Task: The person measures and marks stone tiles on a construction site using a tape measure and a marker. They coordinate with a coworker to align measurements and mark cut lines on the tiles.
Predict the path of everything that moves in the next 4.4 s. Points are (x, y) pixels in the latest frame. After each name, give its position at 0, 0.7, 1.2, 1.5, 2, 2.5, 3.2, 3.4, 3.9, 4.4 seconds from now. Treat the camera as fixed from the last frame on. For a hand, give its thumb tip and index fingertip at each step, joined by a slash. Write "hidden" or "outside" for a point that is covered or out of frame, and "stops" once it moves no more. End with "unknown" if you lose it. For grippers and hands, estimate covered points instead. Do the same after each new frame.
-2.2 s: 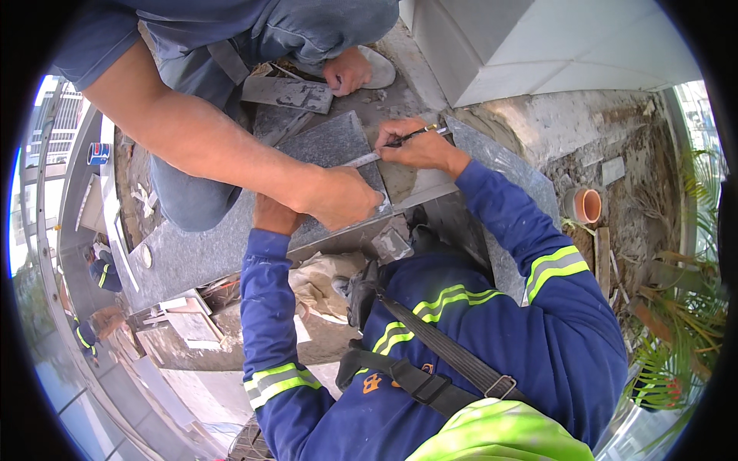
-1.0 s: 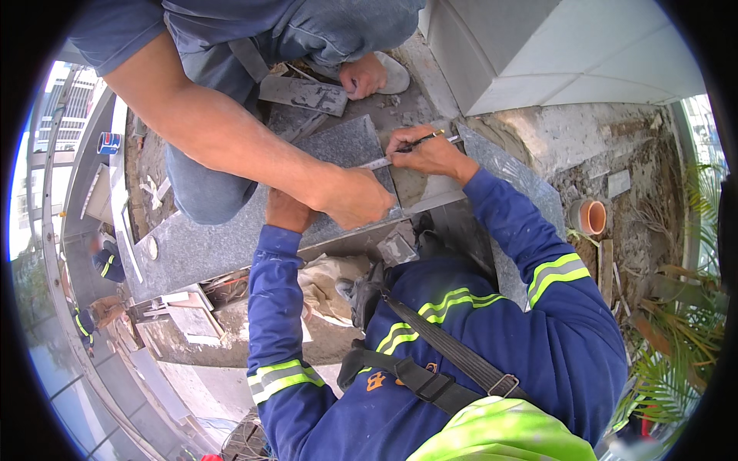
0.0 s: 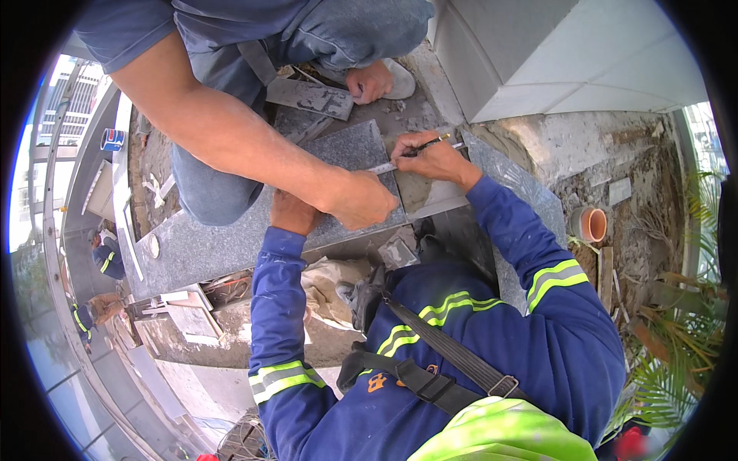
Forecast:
tape measure: (379, 168) (317, 190) (306, 236) (312, 320) (315, 357) (281, 354) (264, 367) hidden hidden hidden
black marker pencil: (426, 145) (506, 152) (521, 185) (436, 246) (303, 339) (348, 352) (321, 358) (315, 359) (281, 341) (261, 329)
left hand: (320, 202)/(315, 171) (313, 204)/(328, 187) (305, 247)/(317, 222) (321, 320)/(314, 298) (320, 361)/(319, 359) (283, 357)/(277, 359) (279, 373)/(274, 365) (284, 380)/(284, 374) (359, 397)/(363, 398) (381, 417)/(385, 414)
right hand: (399, 164)/(399, 159) (472, 142)/(468, 134) (489, 171)/(480, 164) (394, 270)/(389, 269) (291, 364)/(295, 361) (336, 346)/(341, 340) (381, 319)/(386, 314) (298, 356)/(300, 350) (342, 261)/(346, 258) (258, 334)/(260, 328)

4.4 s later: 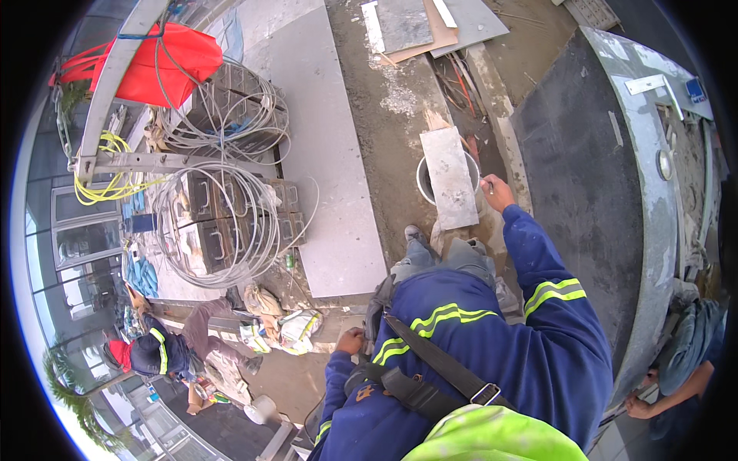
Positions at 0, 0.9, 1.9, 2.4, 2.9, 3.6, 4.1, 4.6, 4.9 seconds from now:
tape measure: hidden (337, 120) outside outside outside hidden hidden hidden hidden
black marker pencil: (489, 188) (404, 98) outside outside outside outside outside outside outside
left hand: (366, 336)/(364, 334) (346, 115)/(344, 120) outside outside outside outside outside outside outside
right hand: (483, 183)/(485, 182) (398, 92)/(411, 90) outside outside outside outside outside outside outside

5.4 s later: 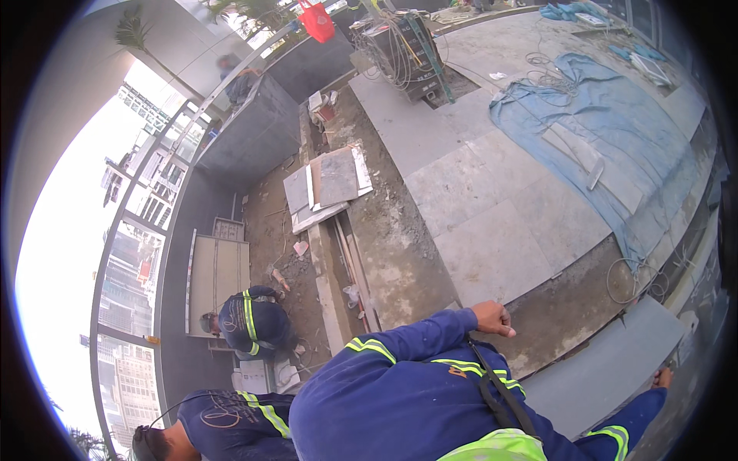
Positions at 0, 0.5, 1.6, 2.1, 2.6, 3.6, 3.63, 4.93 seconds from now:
tape measure: hidden hidden (643, 281) (650, 300) (654, 360) (594, 309) (588, 306) (320, 173)
black marker pencil: (641, 363) (607, 363) hidden (651, 299) (654, 366) (593, 296) (586, 293) (321, 164)
small dark gray stone tile: (686, 345) (686, 345) (686, 345) (686, 345) (669, 357) (654, 229) (647, 220) (361, 138)
left hand: (511, 336)/(502, 329) (529, 335)/(526, 329) (653, 266)/(651, 273) (652, 282)/(652, 288) (655, 348)/(652, 355) (583, 302)/(584, 301) (575, 300)/(576, 298) (310, 170)/(314, 168)
right hand: (666, 365)/(664, 367) (605, 363)/(601, 358) (695, 246)/(694, 221) (684, 352)/(683, 355) (673, 358)/(670, 369) (672, 227)/(676, 229) (661, 214)/(666, 216) (366, 128)/(368, 126)

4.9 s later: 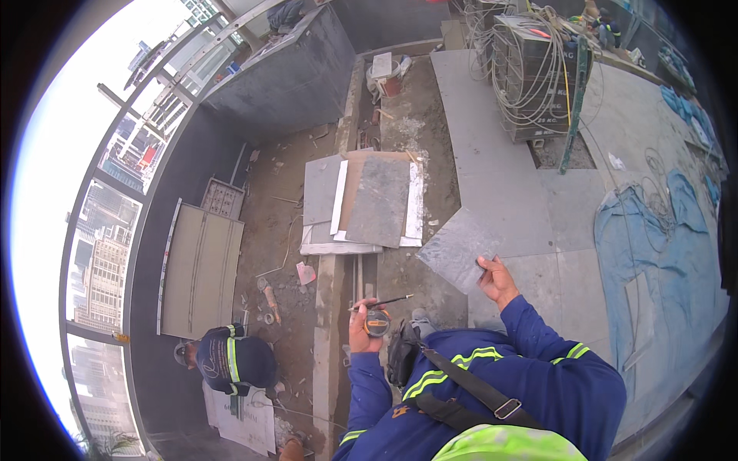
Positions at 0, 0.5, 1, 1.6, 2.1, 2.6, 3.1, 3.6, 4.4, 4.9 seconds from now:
tape measure: (376, 323) (381, 194) (361, 111) (344, 79) (330, 89) (307, 103) (304, 103) (317, 104) (394, 74) (401, 75)
black marker pencil: (382, 302) (391, 179) (366, 106) (343, 76) (325, 90) (304, 103) (302, 103) (313, 104) (386, 78) (395, 77)
small dark gray stone tile: (460, 250) (442, 156) (395, 53) (343, 7) (297, 26) (294, 31) (295, 31) (312, 47) (355, 89) (345, 118)
left hand: (360, 308)/(366, 301) (376, 181)/(378, 179) (355, 104)/(356, 104) (335, 76)/(335, 77) (318, 93)/(318, 96) (295, 107)/(295, 109) (293, 107)/(294, 110) (304, 108)/(304, 111) (384, 80)/(384, 85) (390, 75)/(388, 78)
right hand: (482, 259)/(482, 245) (447, 161)/(446, 161) (398, 42)/(401, 42) (337, 2)/outside (291, 22)/(290, 19) (289, 29)/(287, 26) (291, 28)/(288, 25) (303, 27)/(301, 24) (354, 83)/(347, 88) (339, 121)/(328, 128)

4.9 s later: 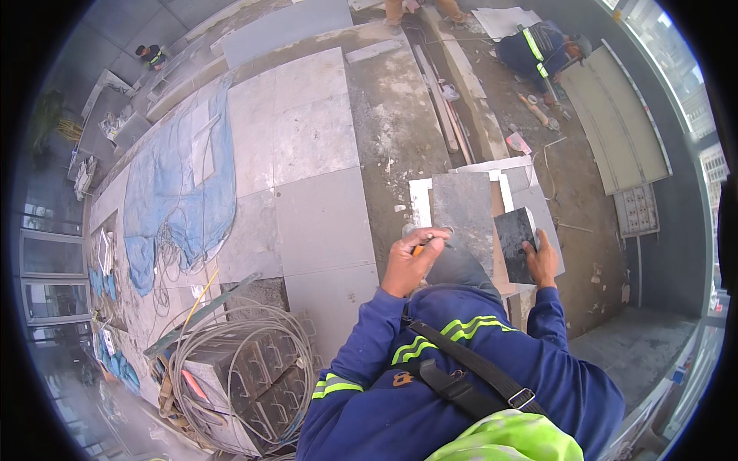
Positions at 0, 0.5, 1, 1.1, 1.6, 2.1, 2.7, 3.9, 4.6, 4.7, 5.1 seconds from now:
tape measure: (420, 248) (318, 148) (315, 29) (313, 19) outside outside outside outside hidden hidden hidden
black marker pencil: (431, 240) (322, 136) (326, 26) (324, 15) outside outside outside hidden hidden hidden hidden
small dark gray stone tile: (518, 244) (440, 107) (350, 7) outside outside outside outside outside (202, 5) (200, 7) (196, 15)
left hand: (441, 243)/(444, 241) (300, 136)/(307, 136) (319, 20)/(322, 26) (317, 11)/(320, 15) outside outside outside outside (200, 3)/(202, 5) (198, 4)/(200, 6) (195, 1)/(196, 3)
right hand: (526, 245)/(538, 231) (447, 103)/(455, 96) outside outside outside outside outside outside (205, 3)/(205, 6) (204, 5)/(204, 8) (198, 11)/(198, 13)

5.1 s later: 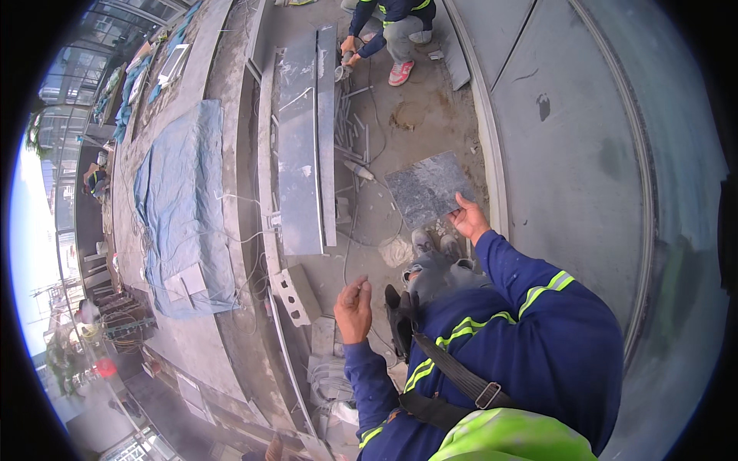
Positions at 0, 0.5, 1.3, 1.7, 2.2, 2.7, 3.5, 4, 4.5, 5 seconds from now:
tape measure: hidden hidden (397, 178) (417, 199) (410, 179) (406, 181) hidden hidden (410, 135) (418, 129)
small dark gray stone tile: (430, 190) (448, 144) (373, 142) (381, 178) (391, 142) (420, 141) (468, 110) (445, 103) (421, 105) (415, 107)
left hand: (367, 284)/(365, 280) (426, 216)/(401, 202) (382, 162)/(383, 168) (393, 193)/(397, 198) (397, 165)/(396, 168) (410, 162)/(407, 166) (412, 24)/(401, 26) (423, 121)/(413, 128) (415, 122)/(415, 127) (417, 116)/(418, 118)
right hand: (458, 193)/(453, 191) (472, 149)/(468, 150) (374, 85)/(379, 75) (345, 70)/(341, 65) (413, 96)/(420, 112) (427, 109)/(437, 126) (491, 91)/(492, 109) (463, 85)/(466, 96) (427, 83)/(431, 93) (412, 98)/(402, 99)

